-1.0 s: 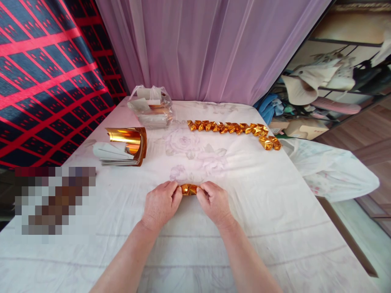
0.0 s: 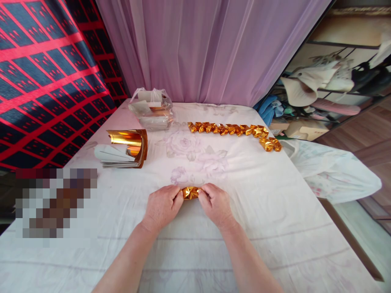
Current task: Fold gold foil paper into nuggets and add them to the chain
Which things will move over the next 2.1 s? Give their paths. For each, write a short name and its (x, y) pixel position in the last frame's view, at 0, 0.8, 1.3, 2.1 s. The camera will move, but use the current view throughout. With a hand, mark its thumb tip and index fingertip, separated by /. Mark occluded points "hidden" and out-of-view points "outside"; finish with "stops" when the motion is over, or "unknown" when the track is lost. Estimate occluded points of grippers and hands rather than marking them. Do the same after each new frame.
left hand: (178, 192)/(176, 201) (178, 191)/(177, 200) (178, 190)/(179, 193) (176, 189)/(177, 194)
right hand: (201, 190)/(202, 200) (201, 191)/(201, 201) (201, 188)/(198, 192) (201, 189)/(198, 191)

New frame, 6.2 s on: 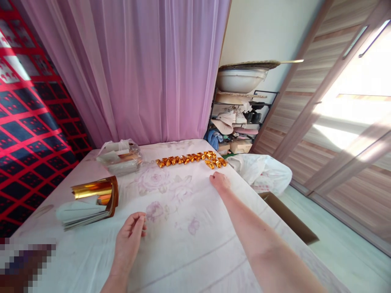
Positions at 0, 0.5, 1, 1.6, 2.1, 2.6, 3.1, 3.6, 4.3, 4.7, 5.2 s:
gold foil sheet with white back: (95, 190) (95, 190) (95, 190) (95, 190) (96, 190) (103, 189) (102, 189) (135, 187) (156, 223) (167, 235) (169, 239)
left hand: (146, 216)/(145, 217) (145, 217)/(146, 218) (127, 222)/(128, 227) (83, 231)/(101, 235) (84, 230)/(102, 234) (85, 230)/(102, 234) (89, 227)/(102, 233) (91, 227)/(103, 233) (128, 229)/(133, 220) (158, 239)/(165, 223) (162, 244)/(167, 231)

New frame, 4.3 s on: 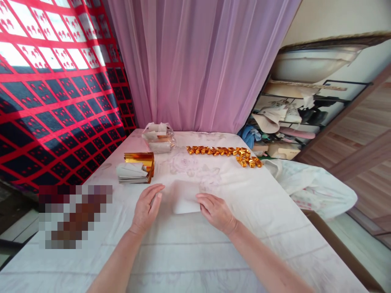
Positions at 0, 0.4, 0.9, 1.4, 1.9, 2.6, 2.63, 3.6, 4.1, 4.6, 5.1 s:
gold foil sheet with white back: (186, 197) (194, 210) (195, 213) (200, 212) (201, 209) (197, 205) stops
left hand: (162, 195)/(166, 189) (184, 211)/(190, 201) (187, 217)/(191, 208) (184, 215)/(192, 213) (199, 232)/(200, 212) (206, 245)/(203, 216) (206, 245)/(203, 217) (206, 244)/(204, 215) stops
right hand: (204, 203)/(196, 203) (214, 219)/(204, 219) (212, 229)/(206, 229) (212, 209)/(210, 215) (208, 206)/(206, 210) (207, 214)/(201, 210) stops

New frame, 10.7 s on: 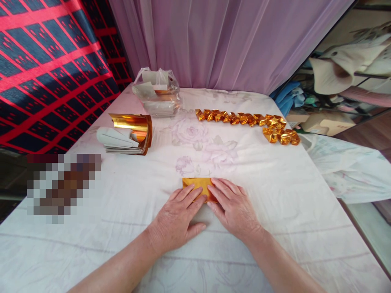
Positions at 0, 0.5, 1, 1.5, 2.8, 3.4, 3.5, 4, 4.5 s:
left hand: (204, 225)/(206, 198) (205, 224)/(207, 199) (206, 225)/(206, 199) (204, 222)/(202, 197) (202, 213)/(203, 197) stops

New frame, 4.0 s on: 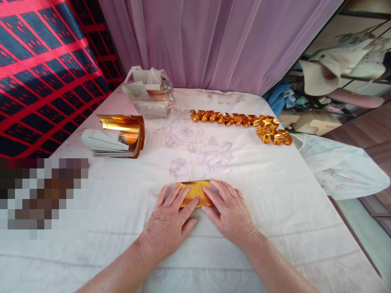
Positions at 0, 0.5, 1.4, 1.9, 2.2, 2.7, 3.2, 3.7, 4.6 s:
right hand: (205, 203)/(204, 189) (204, 203)/(203, 188) (203, 203)/(203, 187) (206, 193)/(203, 181) (207, 194)/(203, 182) (205, 196)/(203, 186) (205, 197)/(203, 185) (208, 191)/(204, 181) (208, 181)/(207, 184)

